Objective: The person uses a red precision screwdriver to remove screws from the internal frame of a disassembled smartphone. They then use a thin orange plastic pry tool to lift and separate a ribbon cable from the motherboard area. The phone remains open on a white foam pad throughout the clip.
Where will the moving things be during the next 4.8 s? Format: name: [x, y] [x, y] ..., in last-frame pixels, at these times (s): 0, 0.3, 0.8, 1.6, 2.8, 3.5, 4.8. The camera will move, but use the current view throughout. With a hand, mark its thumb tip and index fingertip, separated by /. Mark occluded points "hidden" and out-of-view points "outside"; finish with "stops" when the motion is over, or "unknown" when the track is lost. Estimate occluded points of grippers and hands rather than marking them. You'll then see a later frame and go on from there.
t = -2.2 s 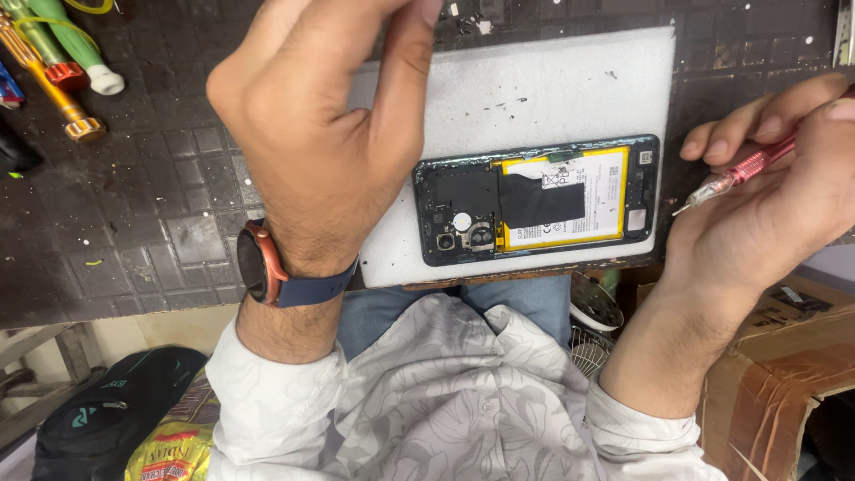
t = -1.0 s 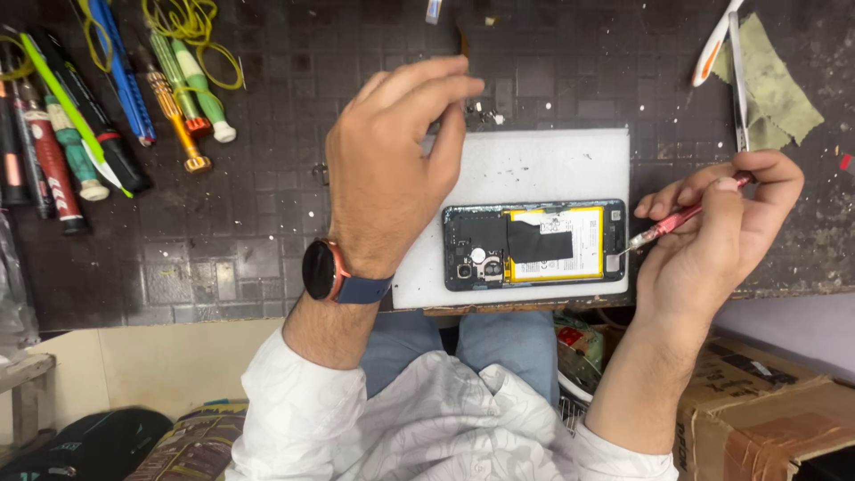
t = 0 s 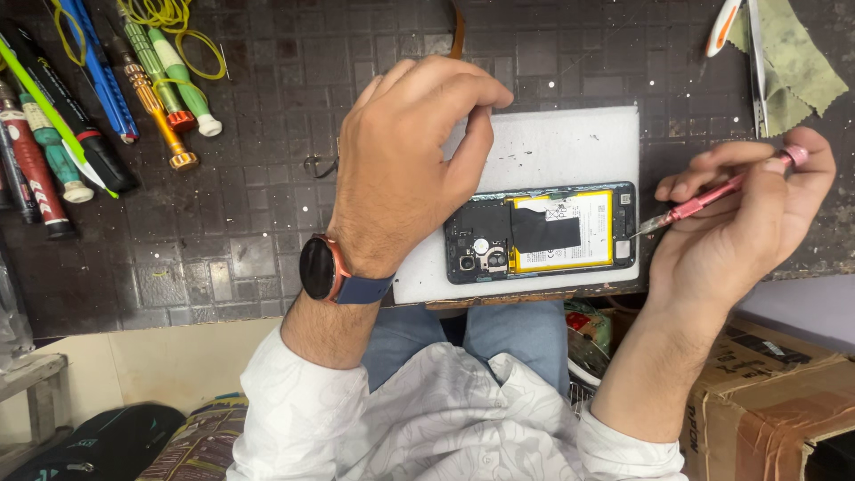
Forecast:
red precision screwdriver: [719, 192] [746, 189] [729, 214] [738, 231] [573, 194] [573, 198] [565, 201]
right hand: [775, 165]/[777, 156] [807, 189]/[799, 177] [774, 224]/[792, 188] [788, 239]/[776, 193] [591, 202]/[665, 173] [577, 213]/[640, 184] [548, 213]/[618, 198]

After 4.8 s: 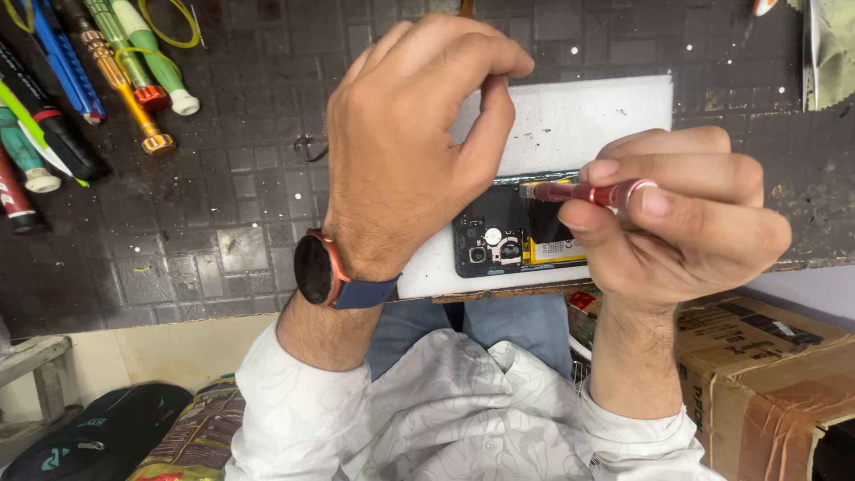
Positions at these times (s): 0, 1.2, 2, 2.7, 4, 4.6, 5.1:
red precision screwdriver: [588, 194] [580, 220] [577, 200] [582, 194] [588, 200] [581, 188] [582, 204]
left hand: [498, 76]/[513, 69] [497, 99]/[517, 81] [497, 89]/[520, 79] stops
right hand: [567, 207]/[652, 192] [563, 220]/[636, 213] [577, 198]/[633, 188] [573, 194]/[637, 179] [575, 197]/[648, 182] [576, 186]/[647, 166] [570, 203]/[641, 181]

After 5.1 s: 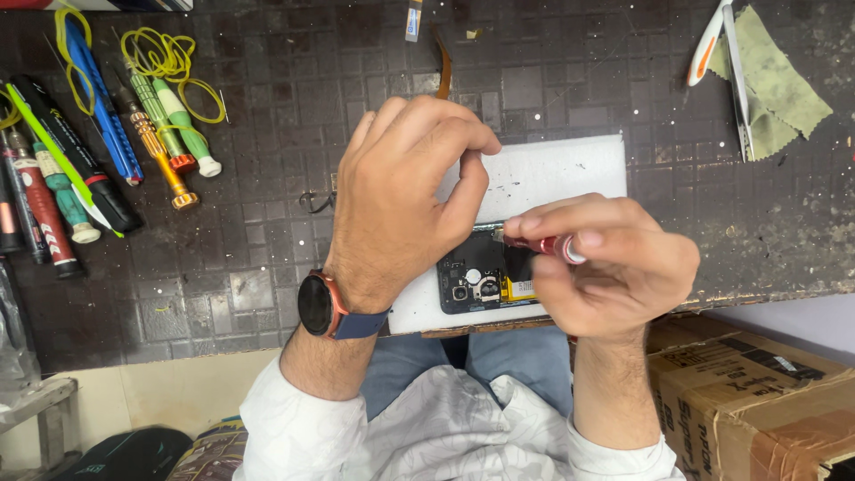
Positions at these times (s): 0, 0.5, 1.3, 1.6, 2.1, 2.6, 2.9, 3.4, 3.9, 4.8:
red precision screwdriver: [541, 243] [536, 238] [547, 248] [544, 249] [547, 293] [534, 268] [528, 296] [549, 279] [536, 284] [541, 280]
left hand: [471, 155]/[484, 150] [469, 156]/[482, 151] [459, 186]/[481, 186] [460, 182]/[482, 186] [461, 178]/[480, 183] [459, 175]/[479, 180] [457, 175]/[478, 180] [450, 174]/[473, 175] [449, 171]/[474, 172] [453, 162]/[473, 169]
right hand: [534, 243]/[584, 223] [531, 233]/[577, 214] [553, 241]/[613, 209] [550, 243]/[605, 210] [522, 291]/[578, 281] [527, 275]/[560, 255] [516, 293]/[539, 292] [548, 280]/[577, 270] [527, 281]/[570, 263] [522, 291]/[578, 275]

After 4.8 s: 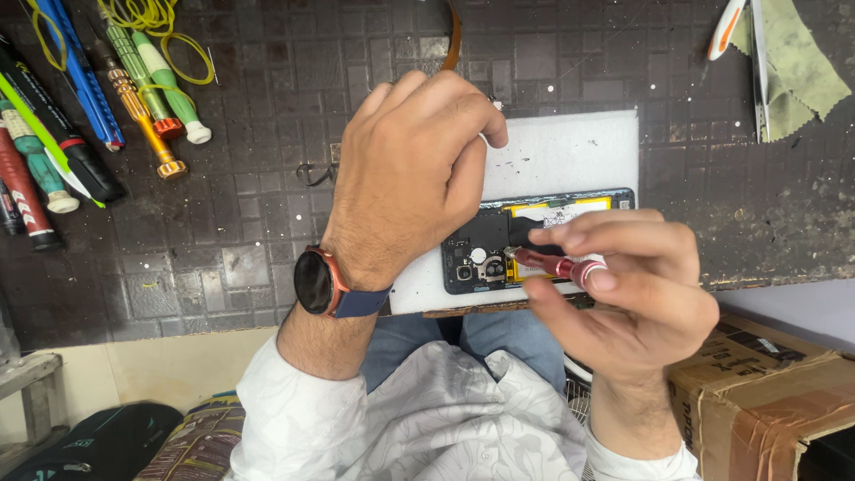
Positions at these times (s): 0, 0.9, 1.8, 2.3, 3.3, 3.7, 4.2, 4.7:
red precision screwdriver: [557, 265] [565, 268] [566, 268] [561, 268] [671, 211] [602, 284] [597, 285] [568, 332]
left hand: [466, 134]/[487, 143] [473, 138]/[492, 141] [474, 139]/[493, 143] [475, 139]/[494, 142] [524, 197]/[505, 195] [492, 139]/[486, 133] [483, 134]/[483, 123] [477, 132]/[483, 115]
right hand: [535, 275]/[599, 261] [548, 272]/[611, 264] [555, 270]/[628, 264] [547, 277]/[611, 264] [676, 207]/[774, 209] [604, 282]/[683, 285] [599, 285]/[679, 288] [546, 318]/[622, 343]

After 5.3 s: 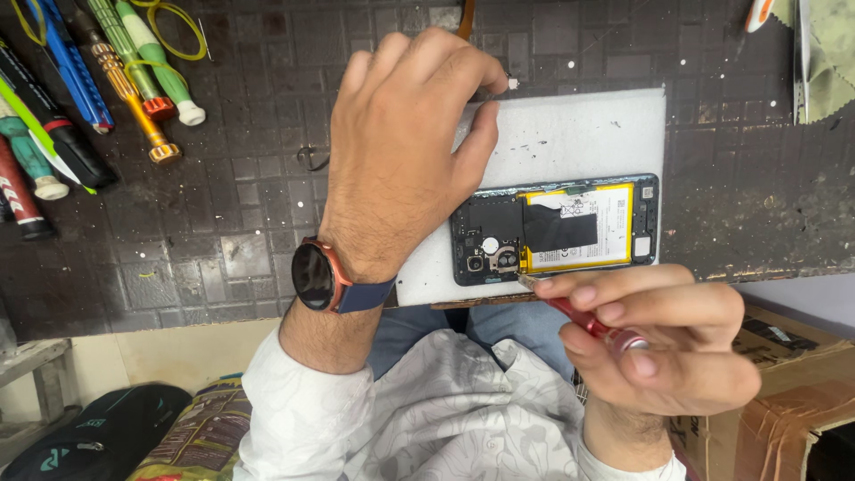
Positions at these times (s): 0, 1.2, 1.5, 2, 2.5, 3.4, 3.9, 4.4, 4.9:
right hand: [560, 319]/[636, 334] [558, 315]/[646, 335] [568, 310]/[641, 332] [552, 318]/[653, 341] [545, 323]/[657, 345] [557, 310]/[666, 344] [560, 305]/[662, 334] [561, 309]/[666, 341] [564, 310]/[676, 334]

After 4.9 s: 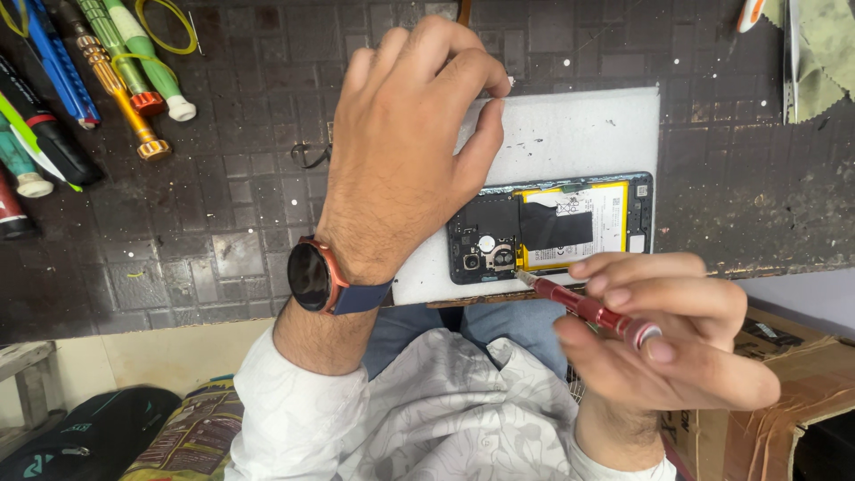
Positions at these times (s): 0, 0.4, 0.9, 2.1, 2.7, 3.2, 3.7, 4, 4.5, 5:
red precision screwdriver: [588, 309] [581, 309] [669, 225] [640, 226] [562, 245] [511, 254] [520, 251] [521, 254] stops
left hand: [492, 106]/[492, 95] [495, 108]/[493, 97] [517, 139]/[513, 132] [510, 115]/[506, 108] [489, 101]/[486, 91] [487, 97]/[477, 87] [478, 96]/[470, 86] [480, 94]/[474, 84] [487, 99]/[483, 86] [499, 106]/[499, 90]
right hand: [561, 307]/[671, 330] [560, 308]/[668, 326] [673, 214]/[784, 207] [648, 214]/[757, 208] [568, 247]/[656, 236] [504, 255]/[534, 247] [508, 251]/[565, 240] [517, 276]/[576, 246] [512, 256]/[562, 248] [498, 275]/[556, 266]

